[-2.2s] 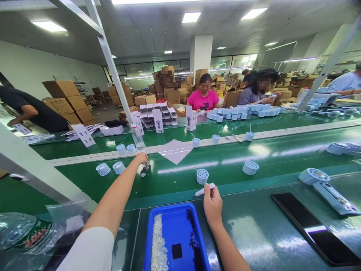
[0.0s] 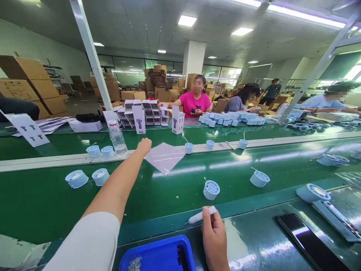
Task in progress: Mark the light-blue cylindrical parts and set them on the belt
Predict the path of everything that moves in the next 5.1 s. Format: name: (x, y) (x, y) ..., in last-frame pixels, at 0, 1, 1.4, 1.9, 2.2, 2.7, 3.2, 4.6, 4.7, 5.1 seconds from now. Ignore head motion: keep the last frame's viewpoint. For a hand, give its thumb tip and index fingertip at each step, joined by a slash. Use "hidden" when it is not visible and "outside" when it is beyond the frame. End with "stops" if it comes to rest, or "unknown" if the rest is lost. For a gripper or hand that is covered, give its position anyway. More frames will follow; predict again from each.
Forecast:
white pen-shaped tool: (201, 215) (200, 220) (202, 221) (206, 237) outside outside outside outside outside (197, 260)
light-blue cylindrical part: (100, 177) (110, 179) (113, 180) (105, 214) (110, 232) (108, 225) (103, 229) (125, 217) (129, 221) (153, 232)
left hand: (147, 148)/(149, 146) (119, 171)/(117, 168) (115, 181)/(114, 174) (112, 189)/(115, 188) (121, 197)/(126, 197) (118, 191)/(119, 198) (117, 193)/(118, 200) (131, 193)/(133, 194) (138, 198)/(139, 197) (161, 211)/(151, 212)
right hand: (204, 208)/(201, 217) (206, 213)/(201, 219) (210, 211)/(203, 217) (215, 232)/(206, 226) outside outside outside outside outside (202, 268)/(199, 251)

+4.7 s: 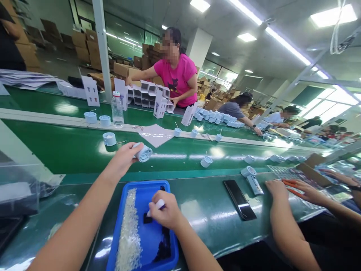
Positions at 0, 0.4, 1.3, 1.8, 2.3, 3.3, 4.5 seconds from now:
white pen-shaped tool: (156, 207) (176, 178) (163, 184) (173, 175) (176, 175) (152, 201) (167, 197)
light-blue cylindrical part: (143, 153) (157, 161) (164, 167) (152, 152) (157, 159) stops
light-blue cylindrical part: (109, 139) (109, 139) (109, 139) (109, 139) (127, 139) (137, 149) (124, 152)
left hand: (148, 145)/(144, 148) (160, 154)/(152, 157) (160, 152)/(154, 165) (157, 156)/(148, 149) (126, 146)/(128, 141) (137, 137)/(137, 142) (135, 136)/(136, 142)
right hand: (152, 204)/(156, 210) (179, 180)/(178, 176) (163, 186)/(158, 187) (172, 176)/(168, 178) (175, 175)/(176, 177) (149, 201)/(149, 203) (164, 191)/(167, 199)

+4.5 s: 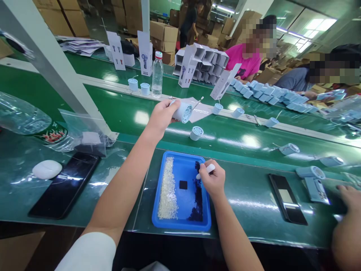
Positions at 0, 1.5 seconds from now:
white pen-shaped tool: (205, 171) (222, 156)
light-blue cylindrical part: (183, 111) (199, 132)
left hand: (182, 100)/(181, 108) (204, 123)/(197, 128)
right hand: (202, 165)/(205, 173) (223, 160)/(225, 157)

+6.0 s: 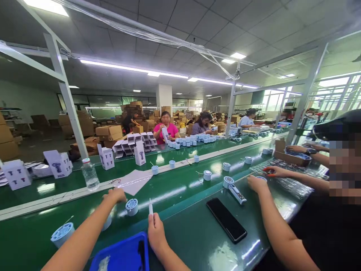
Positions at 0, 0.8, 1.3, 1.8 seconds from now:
white pen-shaped tool: (151, 212) (167, 204) (175, 200) (175, 198)
light-blue cylindrical part: (155, 170) (155, 170) (185, 157) (183, 159)
left hand: (120, 207)/(120, 197) (169, 165)/(168, 160) (178, 162)/(174, 160) (176, 164)/(172, 163)

